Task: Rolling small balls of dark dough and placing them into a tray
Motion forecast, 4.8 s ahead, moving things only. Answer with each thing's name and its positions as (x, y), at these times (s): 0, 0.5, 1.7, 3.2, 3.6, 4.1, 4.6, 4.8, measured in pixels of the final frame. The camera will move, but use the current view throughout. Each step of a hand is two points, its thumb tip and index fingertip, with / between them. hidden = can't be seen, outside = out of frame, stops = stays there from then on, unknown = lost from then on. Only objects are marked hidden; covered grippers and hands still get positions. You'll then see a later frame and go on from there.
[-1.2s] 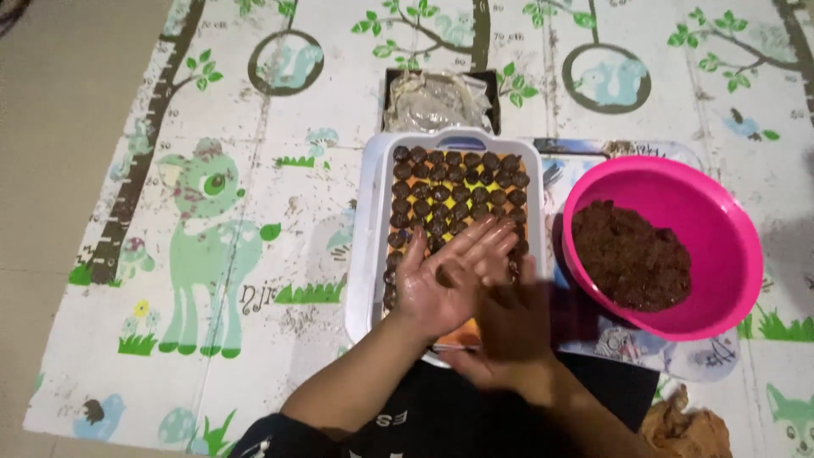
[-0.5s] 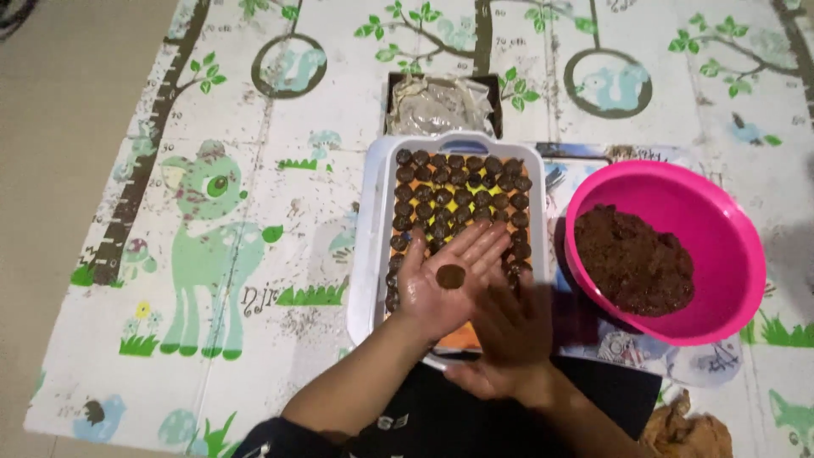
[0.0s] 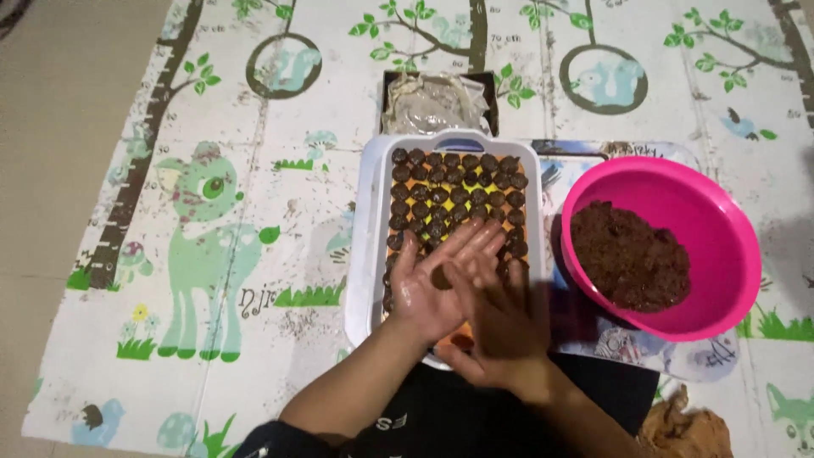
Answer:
small dark dough ball: (443, 276) hidden hidden hidden (435, 301) (436, 298) (429, 300) (420, 308)
left hand: (409, 231)/(480, 220) (409, 236)/(478, 223) (431, 255)/(459, 236) (379, 235)/(454, 217) (386, 238)/(452, 220) (383, 240)/(428, 220) (334, 238)/(383, 201) (310, 238)/(361, 198)
right hand: (437, 346)/(462, 270) (427, 355)/(440, 280) (462, 327)/(458, 295) (414, 371)/(423, 298) (432, 336)/(435, 279) (438, 318)/(436, 284) (438, 314)/(435, 297) (423, 330)/(418, 321)

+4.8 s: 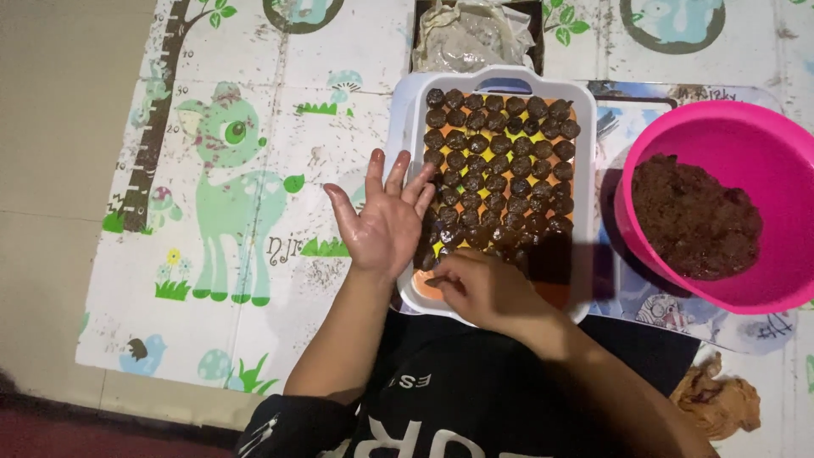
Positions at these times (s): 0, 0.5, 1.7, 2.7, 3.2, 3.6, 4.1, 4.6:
small dark dough ball: (443, 269) (421, 283) (418, 284) (418, 284) (418, 284) (418, 284) (418, 284) hidden
left hand: (324, 191)/(380, 145) (319, 190)/(375, 148) (345, 185)/(421, 156) (362, 180)/(432, 162) (474, 194)/(530, 184) (479, 200)/(506, 196) (470, 201)/(544, 207) (443, 176)/(521, 166)
right hand: (445, 290)/(439, 281) (429, 285)/(428, 282) (696, 274)/(712, 239) (704, 250)/(717, 242) (525, 258)/(529, 241) (487, 271)/(504, 214) (506, 312)/(498, 213) (462, 350)/(459, 240)

